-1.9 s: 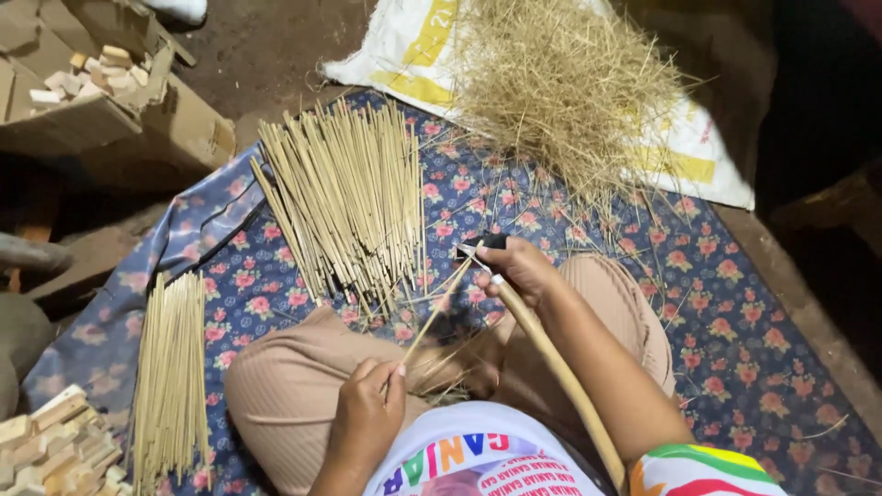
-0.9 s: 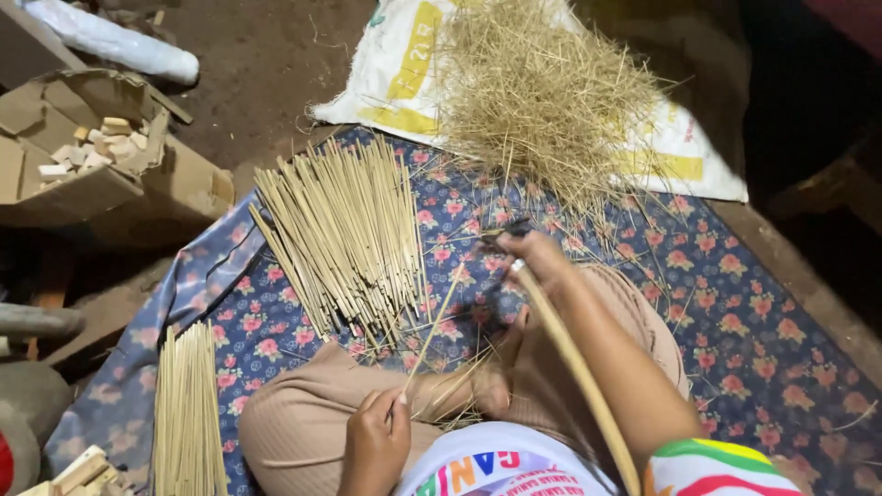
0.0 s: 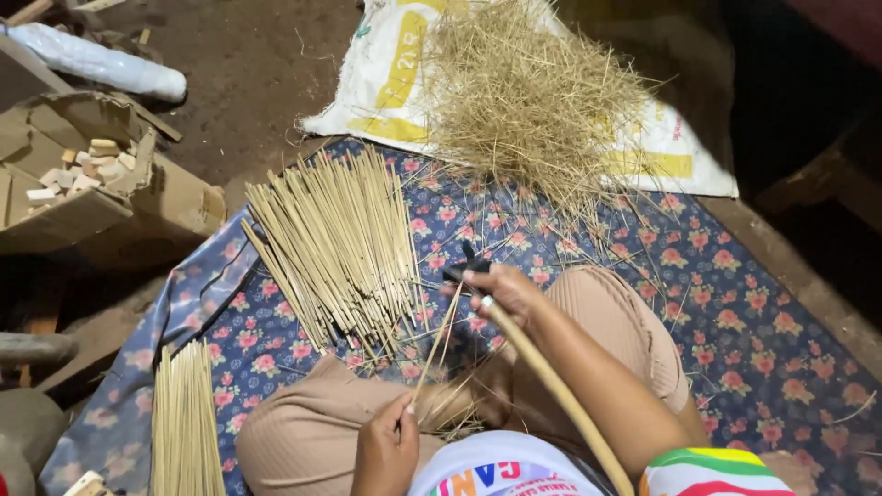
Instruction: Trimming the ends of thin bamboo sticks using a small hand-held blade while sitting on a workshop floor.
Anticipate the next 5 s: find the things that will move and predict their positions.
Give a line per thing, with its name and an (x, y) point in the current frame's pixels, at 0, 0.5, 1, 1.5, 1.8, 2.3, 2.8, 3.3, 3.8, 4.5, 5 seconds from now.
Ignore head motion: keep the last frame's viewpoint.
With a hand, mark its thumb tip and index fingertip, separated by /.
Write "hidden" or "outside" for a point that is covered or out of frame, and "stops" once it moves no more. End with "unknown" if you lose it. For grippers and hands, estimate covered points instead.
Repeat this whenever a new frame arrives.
knife with long curved wooden handle: (543, 369) (531, 398) (512, 425) (528, 384) (508, 395) (505, 386) (514, 399) (503, 410) (538, 360) (529, 375) (422, 370)
thin bamboo stick: (436, 346) (434, 347) (421, 371) (406, 392) (406, 388) (400, 379) (441, 312) (445, 304) (431, 316) (397, 395) (266, 409)
left hand: (407, 418)/(410, 398) (412, 417)/(428, 404) (415, 398)/(418, 392) (402, 407)/(406, 397) (403, 400)/(406, 399) (404, 384)/(406, 380) (405, 407)/(411, 397) (403, 394)/(410, 386) (389, 400)/(391, 388) (351, 470)/(353, 463) outside/(262, 490)
right hand: (467, 274)/(460, 279) (449, 324)/(460, 330) (427, 374)/(431, 378) (456, 312)/(466, 311) (435, 338)/(428, 346) (458, 283)/(424, 318) (433, 345)/(434, 344) (426, 361)/(430, 360) (470, 284)/(465, 284) (455, 308)/(459, 314) (337, 322)/(337, 324)

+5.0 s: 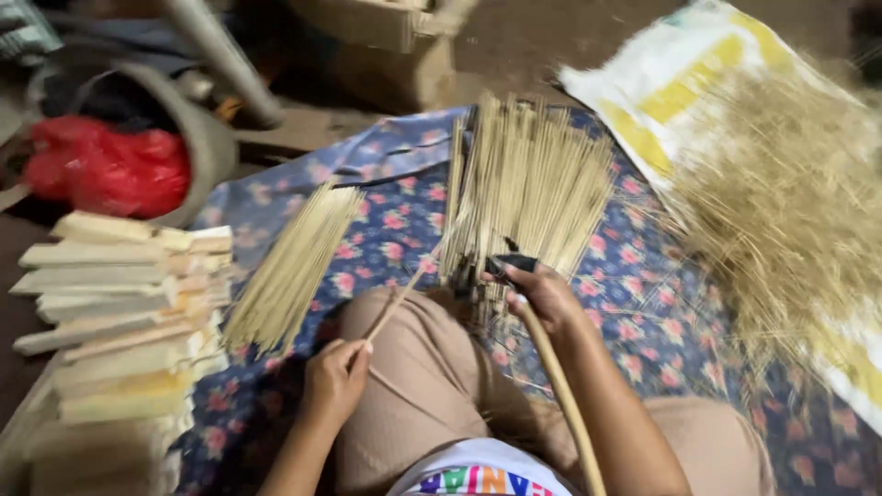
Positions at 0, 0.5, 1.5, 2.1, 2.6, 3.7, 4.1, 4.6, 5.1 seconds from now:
knife with long curved wooden handle: (553, 369) (436, 308) (656, 381) (683, 444) (677, 469) outside outside outside outside
thin bamboo stick: (408, 288) (326, 298) hidden hidden hidden hidden hidden hidden hidden
thin bamboo stick: hidden hidden hidden hidden (565, 265) (648, 357) (631, 366) (627, 368) (638, 376)
left hand: (365, 353)/(365, 345) (310, 340)/(304, 340) (382, 270)/(377, 260) (479, 237)/(475, 229) (526, 311)/(529, 306) (559, 401)/(562, 388) (537, 413)/(540, 415) (543, 418)/(547, 401) (552, 422)/(567, 421)
right hand: (513, 269)/(507, 268) (366, 240)/(369, 242) (658, 278)/(643, 275) (685, 351)/(684, 355) (673, 355)/(672, 354) (634, 388)/(630, 407) (765, 366)/(758, 357) (739, 358)/(737, 360) (721, 389)/(704, 366)

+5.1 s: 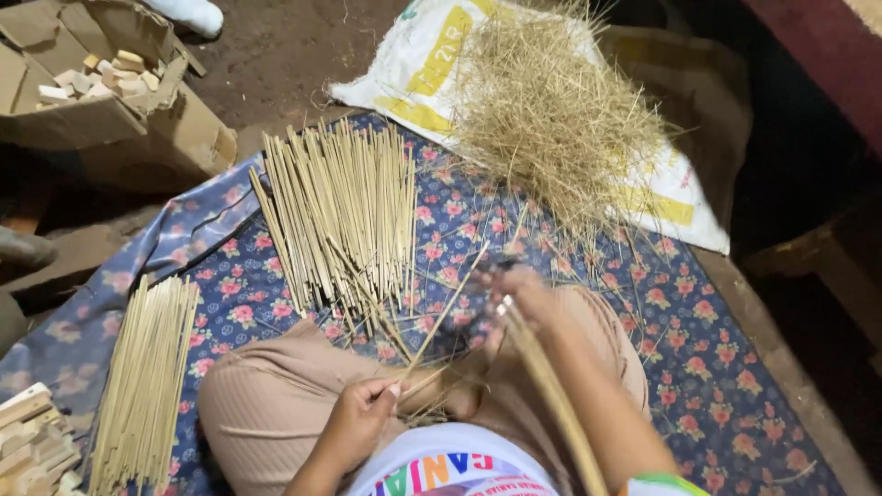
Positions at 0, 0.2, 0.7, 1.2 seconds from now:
knife with long curved wooden handle: (543, 375) (508, 412) (517, 396) (521, 397)
left hand: (393, 395)/(409, 387) (393, 395)/(409, 387) (393, 387)/(401, 378) (391, 380)/(397, 373)
right hand: (494, 291)/(479, 282) (442, 332)/(445, 341) (459, 312)/(472, 310) (462, 311)/(462, 318)

